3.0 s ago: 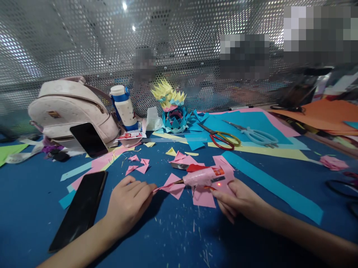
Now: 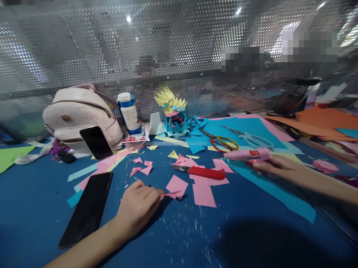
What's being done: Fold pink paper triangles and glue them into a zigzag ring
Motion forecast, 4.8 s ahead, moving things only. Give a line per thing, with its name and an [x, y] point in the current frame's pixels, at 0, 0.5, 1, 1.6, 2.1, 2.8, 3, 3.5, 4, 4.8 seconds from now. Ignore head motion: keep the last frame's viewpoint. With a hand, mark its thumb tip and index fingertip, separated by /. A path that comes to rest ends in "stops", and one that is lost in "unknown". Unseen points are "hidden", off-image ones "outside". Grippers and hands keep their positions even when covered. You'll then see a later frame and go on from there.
pink hot glue gun: [251, 156] [269, 164] stops
small folded pink paper triangle: [146, 170] [146, 170] [146, 170] [150, 167] [183, 185] [199, 187] [199, 186] [197, 189] [195, 193] [191, 195]
right hand: [253, 160]/[257, 170] [277, 162]/[274, 159] [189, 165]/[184, 164] [151, 172]/[147, 172] [180, 184]/[183, 184] [194, 184]/[187, 190] [197, 183]/[185, 185] [194, 186]/[189, 185] [195, 198]/[197, 194] [193, 193]/[195, 192]

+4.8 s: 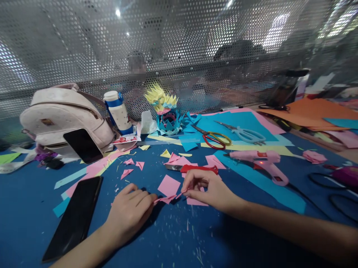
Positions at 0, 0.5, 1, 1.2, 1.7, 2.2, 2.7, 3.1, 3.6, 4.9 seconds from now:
zigzag strip of pink paper triangles: [161, 199] [163, 202] [162, 204] [160, 205] [168, 206] [167, 207] [167, 207] [167, 208] [167, 209] [158, 214]
small folded pink paper triangle: [181, 195] [180, 197] [179, 202] [178, 203] [179, 206] [179, 208] [177, 210] [177, 213] [176, 213] [177, 217]
left hand: [154, 197]/[158, 199] [156, 200]/[159, 202] [161, 205]/[162, 208] [161, 206]/[162, 210] [163, 208]/[170, 206] [165, 206]/[165, 216] [165, 207]/[164, 220] [167, 208]/[164, 222] [167, 208]/[165, 222] [169, 210]/[163, 224]
right hand: [182, 193]/[185, 192] [181, 194]/[184, 192] [178, 199]/[184, 197] [178, 202]/[184, 200] [180, 204]/[185, 202] [180, 207]/[187, 205] [178, 210]/[185, 207] [178, 213]/[183, 209] [178, 215]/[182, 211] [178, 213]/[182, 212]

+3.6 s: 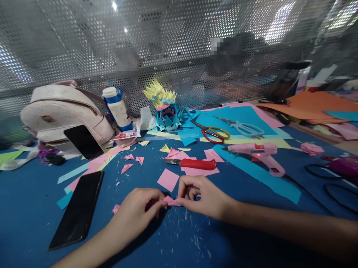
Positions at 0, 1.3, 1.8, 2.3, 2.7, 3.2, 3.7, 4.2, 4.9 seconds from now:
zigzag strip of pink paper triangles: [166, 199] [158, 204] [158, 216] [120, 206] [125, 204] stops
small folded pink paper triangle: [175, 203] [175, 205] [177, 221] [180, 219] [178, 215] stops
left hand: [166, 199]/[164, 212] [168, 200]/[162, 213] [166, 214]/[163, 223] [171, 209]/[171, 215] [175, 227]/[174, 218] [173, 223]/[175, 215] [174, 224]/[176, 215] [174, 222]/[176, 215] [174, 219]/[174, 213]
right hand: [176, 204]/[181, 201] [177, 203]/[180, 202] [181, 217]/[181, 218] [178, 217]/[178, 215] [181, 218]/[188, 218] [181, 215]/[188, 219] [182, 218]/[188, 219] [183, 219]/[185, 219] [183, 214]/[186, 218]

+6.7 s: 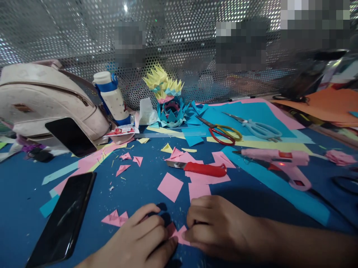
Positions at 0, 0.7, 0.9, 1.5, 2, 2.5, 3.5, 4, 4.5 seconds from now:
zigzag strip of pink paper triangles: [118, 219] [118, 219] [118, 218] [117, 219] [117, 219] [117, 219] [123, 219] [123, 221] [166, 240]
small folded pink paper triangle: [182, 236] [183, 236] [183, 236] [183, 236] [182, 237] [183, 237] [184, 237] [185, 238] [188, 244]
left hand: [177, 265]/[178, 240] [170, 247]/[177, 244] [170, 248]/[178, 243] [177, 266]/[176, 244] [178, 266]/[178, 240] [178, 265]/[179, 238] [181, 262]/[179, 240] [181, 257]/[179, 240] [165, 222]/[174, 228]

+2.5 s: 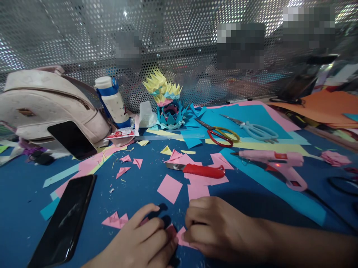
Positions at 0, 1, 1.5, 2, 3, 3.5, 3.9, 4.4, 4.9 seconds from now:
pink hot glue gun: [279, 160] [279, 160] [279, 160] [279, 160] [279, 160] [277, 160] [251, 172] [203, 194] [206, 193]
zigzag strip of pink paper triangles: [117, 220] [123, 221] [124, 222] [166, 240] [151, 233] [141, 231] [158, 200] [162, 199] [111, 209]
small folded pink paper triangle: [182, 237] [183, 238] [184, 239] [187, 245] [164, 234] [166, 213] [166, 199] hidden hidden
left hand: [177, 264]/[178, 239] [180, 262]/[178, 241] [180, 258]/[178, 241] [164, 222]/[173, 229] [154, 241]/[154, 232] [156, 215]/[149, 222] [159, 204]/[154, 208] [161, 201]/[156, 206] [163, 204]/[159, 209]
right hand: [188, 240]/[188, 238] [188, 239]/[189, 238] [190, 242]/[190, 240] [193, 236]/[187, 240] [324, 237]/[309, 237] [282, 179]/[294, 178] unknown

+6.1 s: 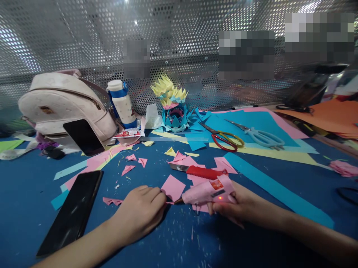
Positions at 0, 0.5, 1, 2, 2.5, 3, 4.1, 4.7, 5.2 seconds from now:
right hand: [206, 206]/[215, 205] [205, 204]/[209, 199] [205, 203]/[211, 208] [207, 203]/[214, 208] [208, 204]/[208, 205] [209, 204]/[215, 207] [211, 203]/[220, 208] [212, 208]/[220, 211] unknown

